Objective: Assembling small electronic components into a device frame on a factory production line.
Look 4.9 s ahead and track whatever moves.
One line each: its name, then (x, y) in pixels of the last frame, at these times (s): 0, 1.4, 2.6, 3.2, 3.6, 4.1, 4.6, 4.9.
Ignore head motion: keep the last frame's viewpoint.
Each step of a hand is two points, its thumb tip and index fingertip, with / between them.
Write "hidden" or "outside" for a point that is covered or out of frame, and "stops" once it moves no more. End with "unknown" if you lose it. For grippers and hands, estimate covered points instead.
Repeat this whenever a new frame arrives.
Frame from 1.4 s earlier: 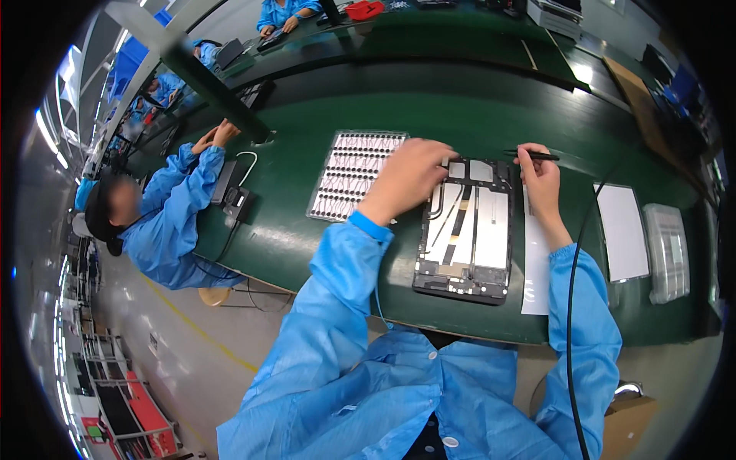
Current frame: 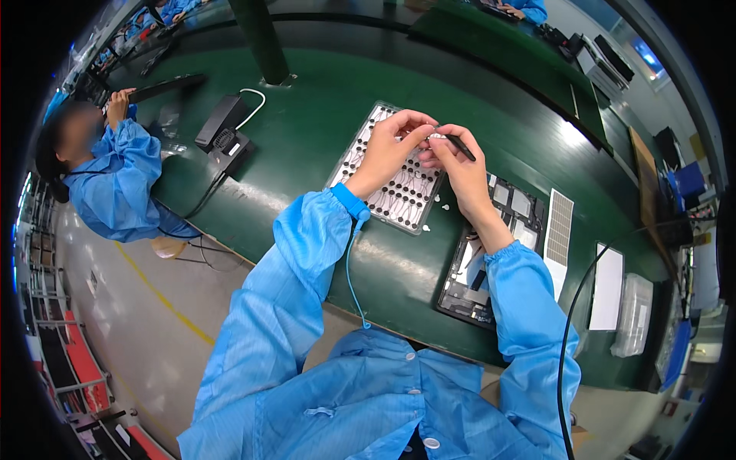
black tweezers: (458, 144) (475, 150) (539, 204) (538, 265) hidden hidden hidden hidden
black and silver tablet frame: (492, 253) (492, 253) (492, 253) (500, 257) (539, 158) (380, 57) stops
black and silver tablet frame: hidden hidden (492, 40) (492, 40) (492, 40) (492, 40) (486, 28) (543, 47)
tiny black wired component: (435, 136) (446, 135) (515, 209) hidden hidden hidden hidden hidden
left hand: (428, 128)/(432, 123) (441, 128)/(441, 127) (518, 215)/(514, 208) (510, 211)/(514, 196) (494, 210)/(505, 199) (499, 245)/(510, 243) (505, 268)/(512, 263) (500, 244)/(511, 246)
right hand: (433, 139)/(435, 130) (450, 143)/(460, 135) (514, 209)/(532, 197) (520, 262)/(537, 255) (571, 171)/(587, 167) (463, 49)/(472, 46) (489, 52)/(483, 36) (567, 53)/(566, 39)

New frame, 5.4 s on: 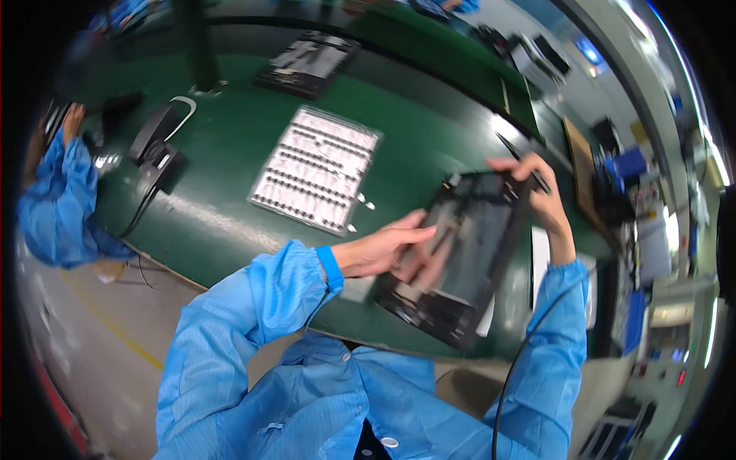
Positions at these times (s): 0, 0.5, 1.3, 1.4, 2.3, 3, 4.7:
black tweezers: (524, 164) (543, 240) (527, 250) (528, 249) (534, 239) (546, 248) (526, 254)
black and silver tablet frame: (458, 255) (424, 242) (431, 250) stops
long white sheet of grey adhesive strips: (490, 260) (490, 260) (500, 275) (506, 279) (491, 269) (499, 261) (488, 261)
left hand: (430, 212)/(440, 208) (406, 234)/(408, 195) (489, 262)/(508, 262) (500, 251)/(526, 261) (499, 240)/(488, 240) (503, 242)/(511, 221) (475, 272)/(488, 241)
right hand: (526, 189)/(525, 173) (537, 236)/(528, 221) (517, 250)/(517, 234) (519, 260)/(520, 238) (510, 248)/(511, 247) (515, 248)/(530, 247) (526, 247)/(517, 240)

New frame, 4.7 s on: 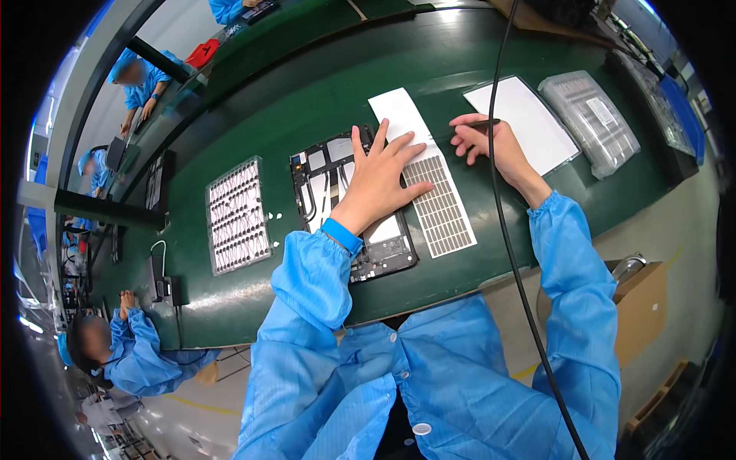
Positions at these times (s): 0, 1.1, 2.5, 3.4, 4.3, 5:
black tweezers: (471, 127) (458, 119) (385, 103) (466, 139) (471, 133) (380, 121)
black and silver tablet frame: (352, 207) (352, 207) (359, 221) stops
left hand: (429, 189)/(421, 148) (306, 151)/(308, 135) (302, 187)/(302, 174) (419, 200)/(434, 184) (422, 198)/(434, 182) (338, 175)/(337, 169)
right hand: (460, 121)/(452, 121) (446, 113)/(441, 117) (364, 104)/(365, 105) (455, 133)/(456, 139) (456, 128)/(456, 135) (365, 119)/(373, 130)

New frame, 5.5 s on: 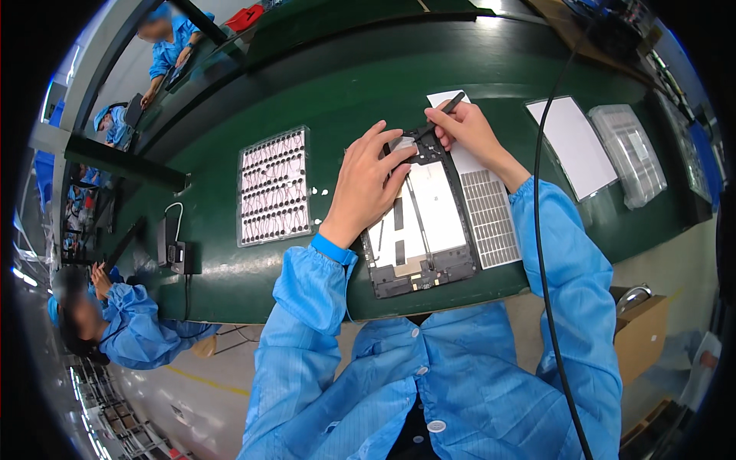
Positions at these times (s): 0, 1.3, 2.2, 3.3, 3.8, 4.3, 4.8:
black tweezers: (440, 114) (409, 117) (403, 117) (406, 110) (388, 111) (308, 143) (307, 138)
left hand: (405, 164)/(412, 151) (356, 165)/(354, 142) (357, 165)/(355, 142) (366, 174)/(374, 160) (255, 170)/(257, 160) (269, 171)/(271, 167) (277, 171)/(280, 165)
right hand: (427, 110)/(430, 123) (388, 120)/(395, 125) (385, 120)/(389, 124) (388, 114)/(391, 117) (376, 115)/(354, 107) (313, 158)/(301, 154) (307, 161)/(300, 150)

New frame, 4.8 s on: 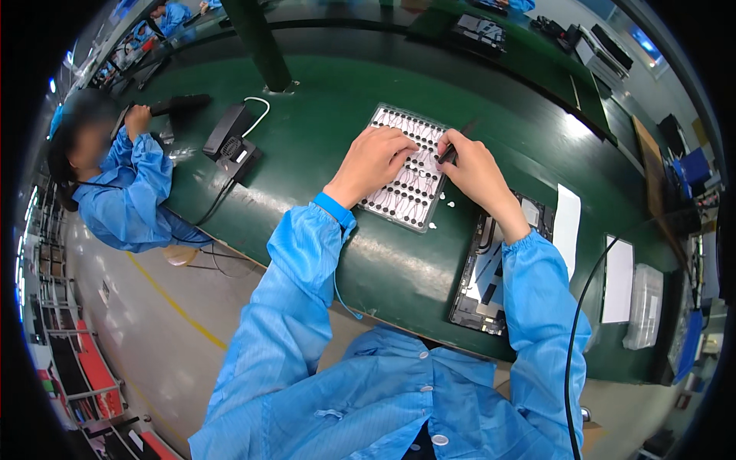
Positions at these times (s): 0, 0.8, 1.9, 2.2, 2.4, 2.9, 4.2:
black tweezers: (455, 145) (454, 138) (515, 179) (564, 204) (571, 209) (560, 212) (564, 225)
tiny black wired component: (419, 148) (427, 148) (456, 165) (541, 207) (541, 212) (529, 222) (531, 222)
left hand: (409, 151)/(414, 148) (419, 151)/(418, 144) (450, 163)/(456, 154) (537, 212)/(541, 201) (538, 209)/(537, 203) (526, 223)/(523, 216) (526, 217)/(522, 211)
right hand: (440, 163)/(442, 149) (427, 144)/(439, 140) (498, 178)/(509, 168) (540, 210)/(553, 197) (549, 211)/(560, 200) (537, 217)/(549, 209) (534, 231)/(551, 222)

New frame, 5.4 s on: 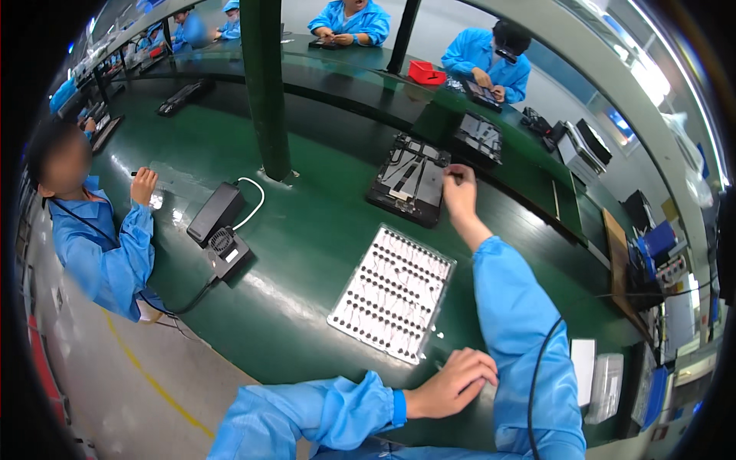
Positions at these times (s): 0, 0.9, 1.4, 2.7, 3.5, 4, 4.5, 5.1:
black tweezers: (454, 175) hidden hidden (524, 370) (566, 360) (545, 365) (543, 368) (555, 354)
black and silver tablet frame: (480, 137) (482, 140) (518, 143) (480, 357) (476, 365) stops
left hand: (479, 380)/(487, 381) (473, 401)/(481, 405) (473, 398)/(480, 404) (454, 338)/(447, 317) (465, 354)/(488, 326) (505, 389)/(516, 381) (506, 389)/(518, 384) (492, 305)/(511, 294)
right hand: (438, 171)/(445, 167) (465, 155)/(461, 150) (526, 164)/(526, 151) (519, 372)/(523, 354) (560, 350)/(557, 340) (542, 364)/(537, 358) (541, 367)/(535, 362) (558, 351)/(549, 345)

